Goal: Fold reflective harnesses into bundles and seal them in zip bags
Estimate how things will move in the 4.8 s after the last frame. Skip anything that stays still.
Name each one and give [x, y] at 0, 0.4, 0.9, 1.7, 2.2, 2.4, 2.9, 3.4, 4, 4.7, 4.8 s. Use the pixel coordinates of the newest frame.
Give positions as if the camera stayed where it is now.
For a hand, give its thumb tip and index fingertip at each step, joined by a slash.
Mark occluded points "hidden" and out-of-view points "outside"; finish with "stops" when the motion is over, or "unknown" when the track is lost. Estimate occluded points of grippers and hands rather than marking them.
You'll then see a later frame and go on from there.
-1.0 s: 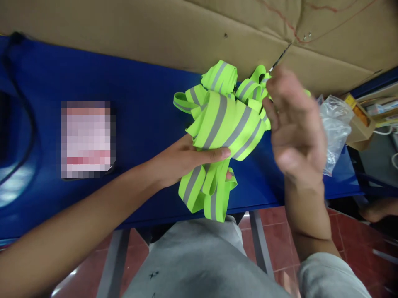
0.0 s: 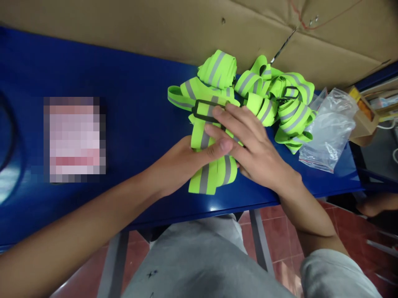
neon green reflective harness: [213, 141] [219, 119] [207, 123] [223, 143] [241, 166] [244, 166] [204, 126] [189, 121] [178, 110] [193, 121] [195, 125]
clear zip bag: [330, 131] [330, 131] [330, 131] [330, 131] [351, 131] [318, 99] [246, 81] [239, 78] [216, 79] [228, 97] [230, 95]
left hand: [236, 142]/[240, 138] [237, 149]/[235, 145] [217, 128]/[218, 110] [226, 155]/[220, 130] [241, 182]/[237, 154] [246, 180]/[240, 148] [212, 135]/[204, 116] [201, 129]/[179, 111] [190, 109]/[176, 102] [205, 135]/[186, 120] [206, 139]/[189, 116]
right hand: [228, 148]/[204, 132] [293, 148]/[281, 67] [218, 154]/[196, 143] [285, 142]/[278, 115] [336, 167]/[343, 166] [295, 149]/[298, 151] [241, 116]/[244, 125] [222, 138]/[221, 134] [211, 137]/[214, 149] [210, 138]/[223, 153] [219, 130]/[227, 138]

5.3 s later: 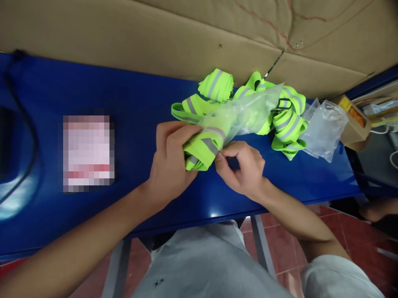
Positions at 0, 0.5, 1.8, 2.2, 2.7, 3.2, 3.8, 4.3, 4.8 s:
neon green reflective harness: [206, 144] [201, 139] [211, 143] [208, 135] [215, 134] [213, 161] [222, 182] [211, 182] [200, 185]
clear zip bag: [241, 116] [208, 111] [189, 110] [169, 106] [177, 111] [170, 159] [215, 199] [203, 186] [186, 186]
left hand: [210, 159]/[202, 132] [210, 148]/[200, 148] unknown
right hand: [217, 155]/[223, 162] [223, 155]/[216, 151] [212, 156]/[216, 129] [215, 165]/[217, 119] [215, 146]/[221, 122] unknown

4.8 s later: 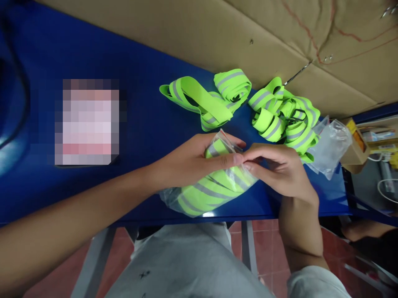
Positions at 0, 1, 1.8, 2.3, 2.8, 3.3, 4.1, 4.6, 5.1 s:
neon green reflective harness: [211, 182] [209, 183] [211, 192] [210, 187] [205, 177] [204, 191] [198, 208] [210, 197] [213, 194]
clear zip bag: [207, 182] [207, 181] [209, 190] [208, 185] [205, 175] [201, 190] [197, 205] [209, 195] [211, 192]
left hand: [248, 159]/[247, 149] [231, 166]/[235, 164] [234, 174]/[236, 175] [234, 168]/[236, 166] [231, 167]/[231, 158] [235, 176]/[237, 171] [233, 194]/[226, 197] [235, 163]/[225, 170] [225, 149]/[227, 153]
right hand: [242, 168]/[237, 168] [264, 165]/[262, 167] [265, 203]/[267, 193] [248, 205]/[251, 194] [265, 147]/[266, 145] [233, 176]/[235, 171] [221, 176]/[223, 167] [234, 156]/[228, 154] [225, 167]/[227, 158]

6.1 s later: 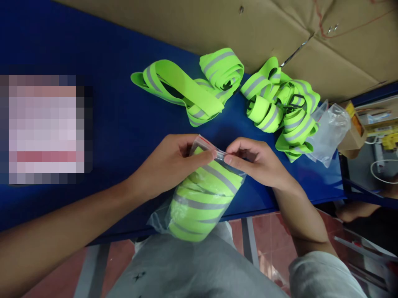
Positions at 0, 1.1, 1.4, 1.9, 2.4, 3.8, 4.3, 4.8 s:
neon green reflective harness: [203, 196] [199, 200] [198, 194] [197, 181] [198, 186] [203, 199] [236, 152] [148, 9]
clear zip bag: [201, 193] [197, 197] [196, 191] [196, 177] [197, 181] [201, 196] [237, 148] outside
left hand: [219, 152]/[217, 156] [222, 162]/[218, 164] [219, 153]/[215, 157] [210, 140]/[209, 140] [213, 144]/[212, 147] [222, 156]/[221, 161] [234, 182]/[220, 131] [167, 23]/outside
right hand: [222, 165]/[227, 160] [222, 169]/[227, 168] [227, 167]/[228, 163] [238, 156]/[244, 152] [233, 154]/[237, 156] [221, 163]/[223, 162] [265, 127]/[268, 128] [250, 133]/[238, 134]

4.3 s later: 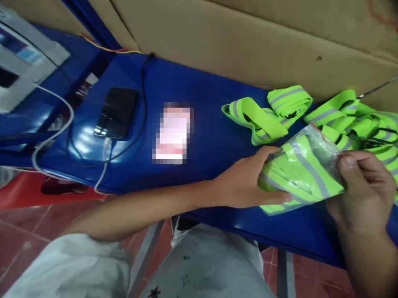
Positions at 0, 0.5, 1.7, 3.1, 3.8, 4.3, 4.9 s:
neon green reflective harness: [298, 175] [243, 74] [227, 69] stops
clear zip bag: [301, 171] [247, 69] [228, 66] stops
neon green reflective harness: [267, 114] [267, 114] [263, 122] [273, 211] [267, 199] [265, 198] [250, 204]
left hand: [298, 203]/[284, 153] [271, 82]/[245, 46] [261, 159]/[269, 145] [287, 144]/[277, 137] [277, 181]/[293, 149] [275, 178]/[290, 165] [275, 167]/[278, 168]
right hand: [340, 158]/[340, 159] [318, 160]/[301, 159] [290, 172]/[279, 171] [301, 164]/[297, 141] [310, 158]/[293, 168] [300, 168]/[296, 159] [269, 185]/[267, 166]

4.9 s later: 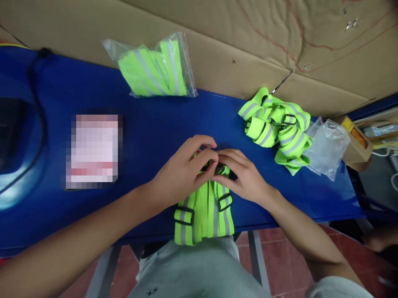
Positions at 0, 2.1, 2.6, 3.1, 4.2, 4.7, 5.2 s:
neon green reflective harness: [205, 203] hidden [212, 165] [225, 171] [234, 178] [219, 177] [209, 175]

